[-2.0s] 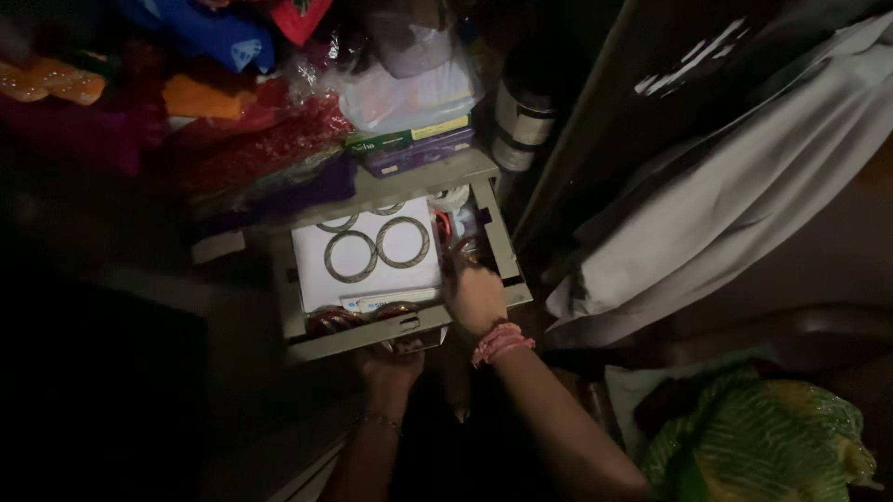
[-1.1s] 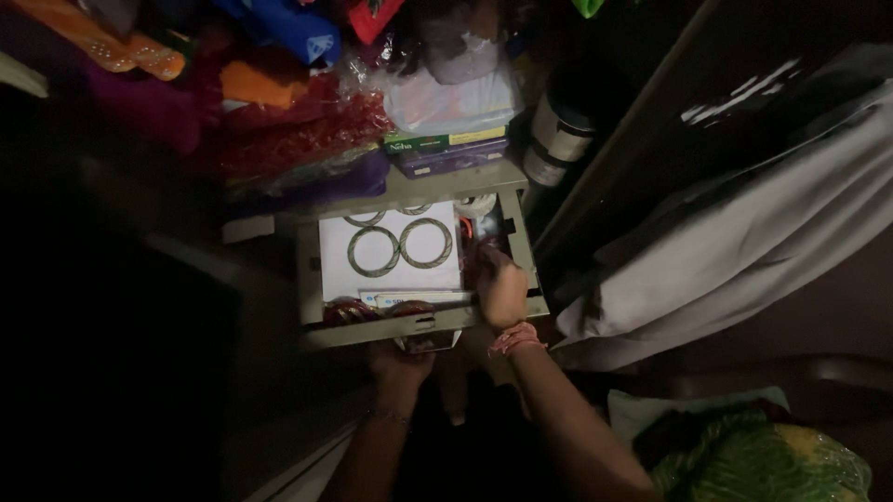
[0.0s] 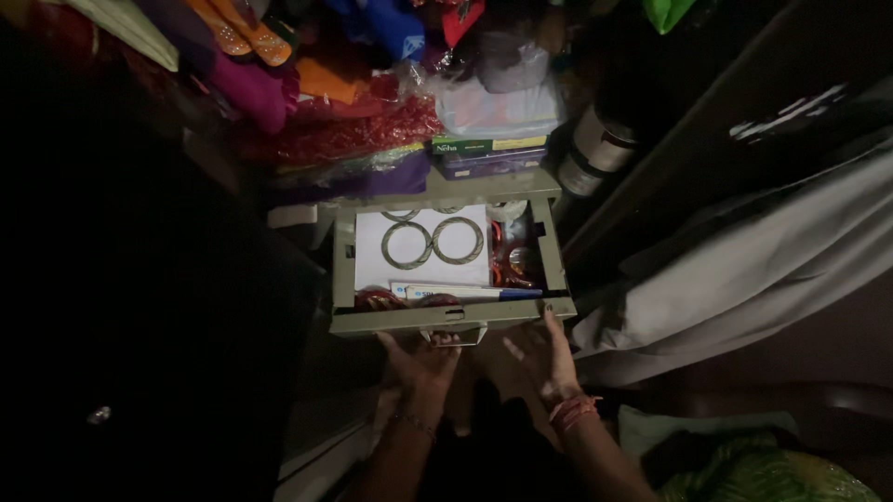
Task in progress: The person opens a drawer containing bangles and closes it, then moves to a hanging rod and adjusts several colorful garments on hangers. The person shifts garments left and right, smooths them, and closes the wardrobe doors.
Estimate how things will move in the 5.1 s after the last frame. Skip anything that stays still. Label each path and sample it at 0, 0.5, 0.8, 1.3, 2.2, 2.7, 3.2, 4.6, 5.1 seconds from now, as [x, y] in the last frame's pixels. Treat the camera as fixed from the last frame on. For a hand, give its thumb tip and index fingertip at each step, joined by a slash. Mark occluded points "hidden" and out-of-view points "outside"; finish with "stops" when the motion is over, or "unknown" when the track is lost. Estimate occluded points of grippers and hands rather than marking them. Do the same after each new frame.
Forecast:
grey metal drawer: [446, 265] [449, 255] [447, 252] [446, 237] [440, 239] [435, 225] [434, 208] [415, 163] [415, 163]
left hand: [378, 335]/[431, 324] [348, 334]/[378, 305] [368, 311]/[394, 300] [376, 285]/[384, 272] [355, 256]/[382, 261] [428, 286]/[443, 278] [413, 266]/[426, 261] [437, 178]/[401, 164] [485, 88]/[465, 34]
right hand: [551, 314]/[539, 307] [552, 307]/[542, 312] [561, 305]/[554, 300] [549, 278]/[543, 275] [538, 249]/[529, 249] [474, 266]/[453, 266] [464, 249]/[463, 236] [555, 151]/[574, 109] [602, 116]/[629, 44]

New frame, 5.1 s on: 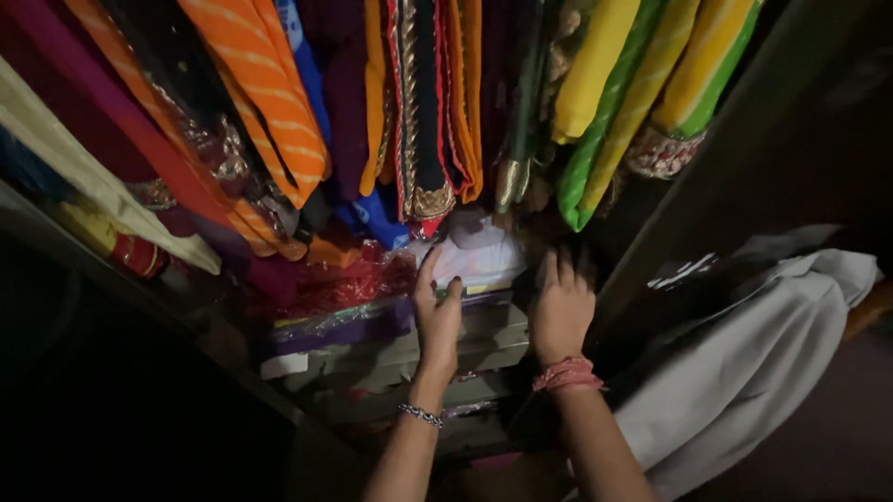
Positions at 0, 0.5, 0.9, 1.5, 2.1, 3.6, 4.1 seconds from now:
yellow and green garment on hanger: [656, 91] [656, 91] [656, 91] outside outside outside outside
left hand: [459, 284]/[442, 250] [505, 245]/[503, 222] [667, 62]/outside outside outside outside outside
right hand: [545, 293]/[553, 248] [549, 260]/[552, 233] [764, 56]/outside outside outside outside outside

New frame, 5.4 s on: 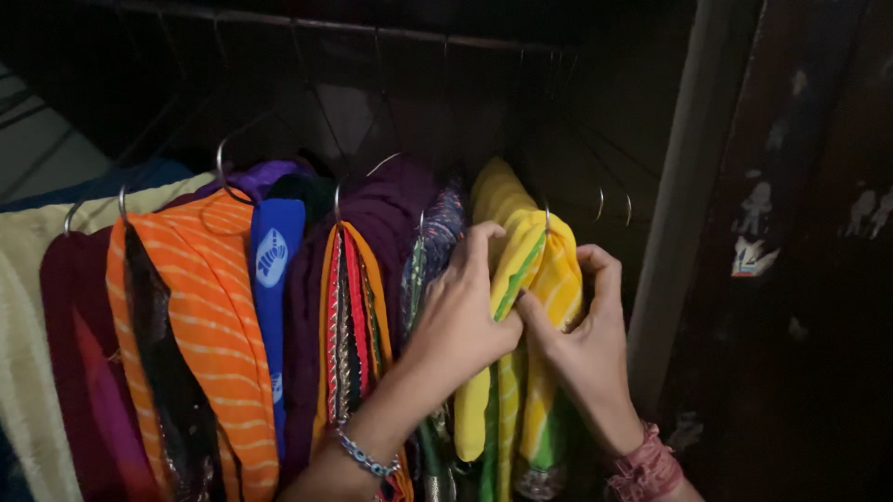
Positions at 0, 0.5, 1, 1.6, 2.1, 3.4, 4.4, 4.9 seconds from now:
yellow and green garment on hanger: [525, 314] [518, 317] [517, 332] [526, 322] [526, 330] [512, 332] stops
left hand: [506, 311]/[494, 233] [480, 335]/[478, 256] [481, 346]/[475, 271] [499, 357]/[490, 274] [514, 343]/[483, 279] [515, 348]/[480, 272] [477, 340]/[454, 266] [479, 353]/[457, 275]
right hand: [527, 296]/[568, 254] [551, 328]/[574, 242] [549, 331]/[570, 254] [555, 346]/[572, 277] [548, 347]/[568, 276] [512, 409]/[530, 345] [513, 326]/[537, 291] [552, 329]/[556, 307]

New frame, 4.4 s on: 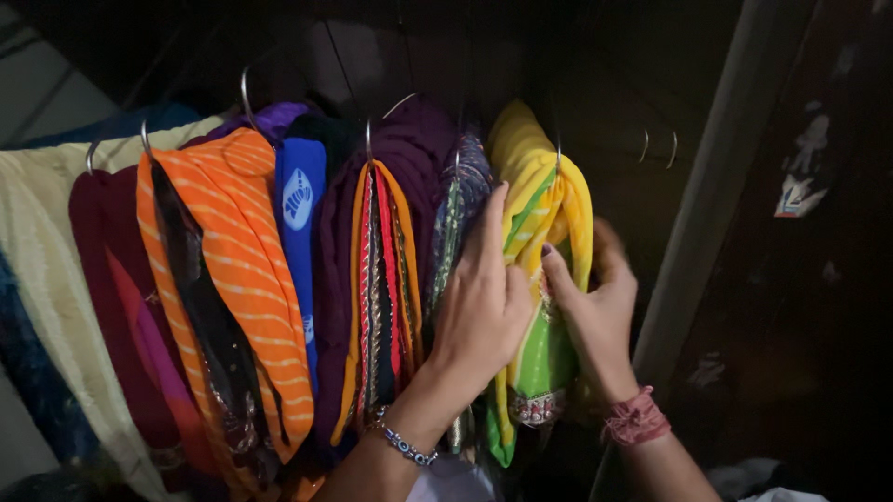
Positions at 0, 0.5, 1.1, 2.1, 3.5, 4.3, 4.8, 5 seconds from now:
dark patterned garment on hanger: [458, 216] [458, 216] [458, 216] [486, 195] [452, 264] stops
purple garment with orange and red layers on hanger: [374, 272] [374, 272] [374, 272] [374, 272] [386, 235] [384, 238] stops
left hand: [512, 264]/[491, 190] [514, 277]/[495, 198] [554, 315]/[543, 272] [360, 173]/[369, 140] [336, 102]/[337, 76] [338, 122]/[322, 87] [341, 125]/[311, 137] [351, 143]/[315, 156]
right hand: [548, 251]/[573, 217] [585, 257]/[589, 235] [569, 243]/[585, 209] [530, 231]/[515, 163] [448, 130]/[451, 78] [457, 141]/[469, 125] [460, 158]/[481, 146] [462, 176]/[478, 165]

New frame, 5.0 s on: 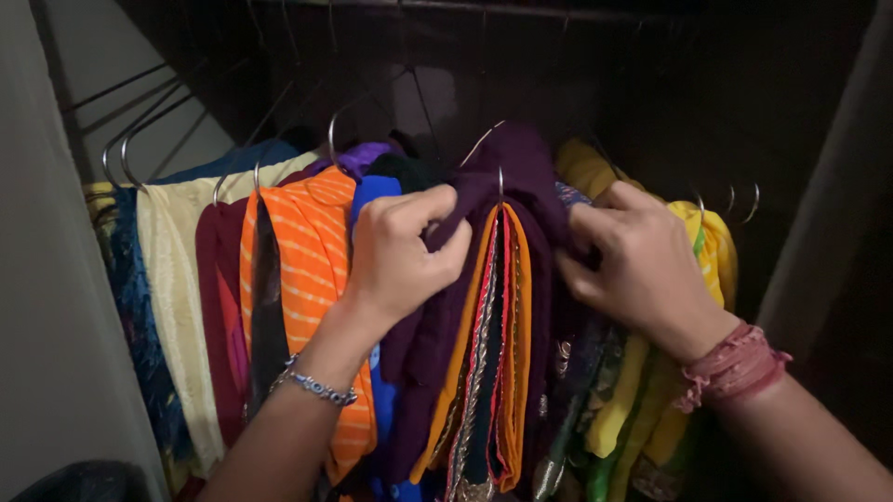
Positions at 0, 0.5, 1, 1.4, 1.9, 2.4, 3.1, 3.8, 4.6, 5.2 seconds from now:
purple garment with orange and red layers on hanger: [486, 314] [476, 307] [487, 306] [488, 306] [478, 309] [486, 334] [481, 354] [493, 354] [503, 360] [490, 365]
left hand: [468, 217]/[435, 226] [449, 115]/[473, 134] [511, 81]/[521, 113] [489, 151]/[492, 153] [494, 139]/[501, 138] [459, 193]/[487, 187] [433, 290]/[480, 287] [433, 314]/[421, 280] [455, 369]/[427, 330] [419, 367]/[409, 357]
right hand: [565, 255]/[585, 245] [586, 214]/[567, 191] [553, 161]/[548, 167] [550, 171]/[561, 180] [493, 135]/[488, 135] [525, 195]/[491, 208] [542, 316]/[502, 318] [564, 376]/[543, 366] [570, 386]/[572, 336] [571, 388]/[568, 333]

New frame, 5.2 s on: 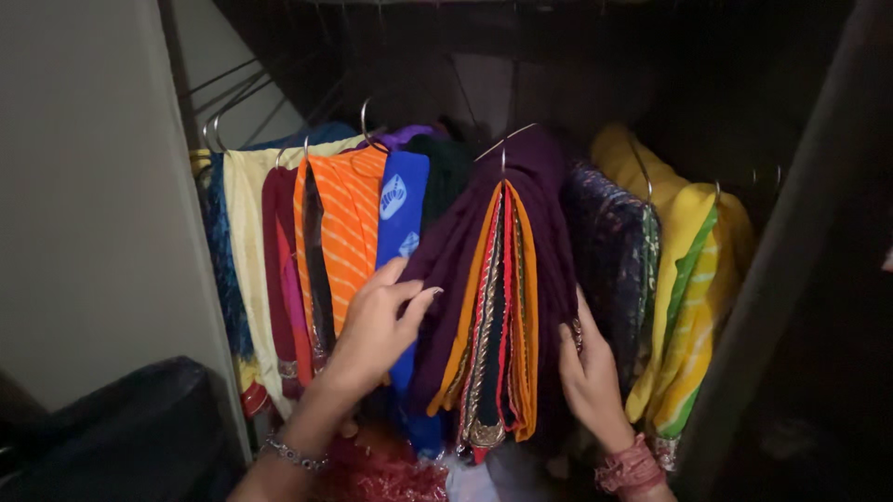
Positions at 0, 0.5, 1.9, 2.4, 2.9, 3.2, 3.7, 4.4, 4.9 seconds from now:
purple garment with orange and red layers on hanger: [495, 300] [469, 304] [416, 243] [434, 246] [447, 246] stops
blue printed and dark green garment on hanger: [402, 244] [402, 244] [402, 244] [397, 287] [412, 281] [411, 275] [398, 278] [394, 284] [416, 294]
left hand: [431, 291]/[425, 284] [448, 320]/[449, 314] [443, 356]/[460, 348] [385, 162]/[386, 142] [424, 163]/[416, 148] [411, 151]/[412, 139] [413, 151]/[412, 137] [420, 183]/[408, 148] [416, 218]/[421, 216]
right hand: [565, 328]/[572, 282] [537, 336]/[553, 291] [429, 193]/[450, 151] [463, 195]/[457, 154] [472, 202]/[459, 150] [476, 198]/[458, 123] [451, 202]/[432, 153] [488, 190]/[478, 136] [449, 224]/[460, 176]

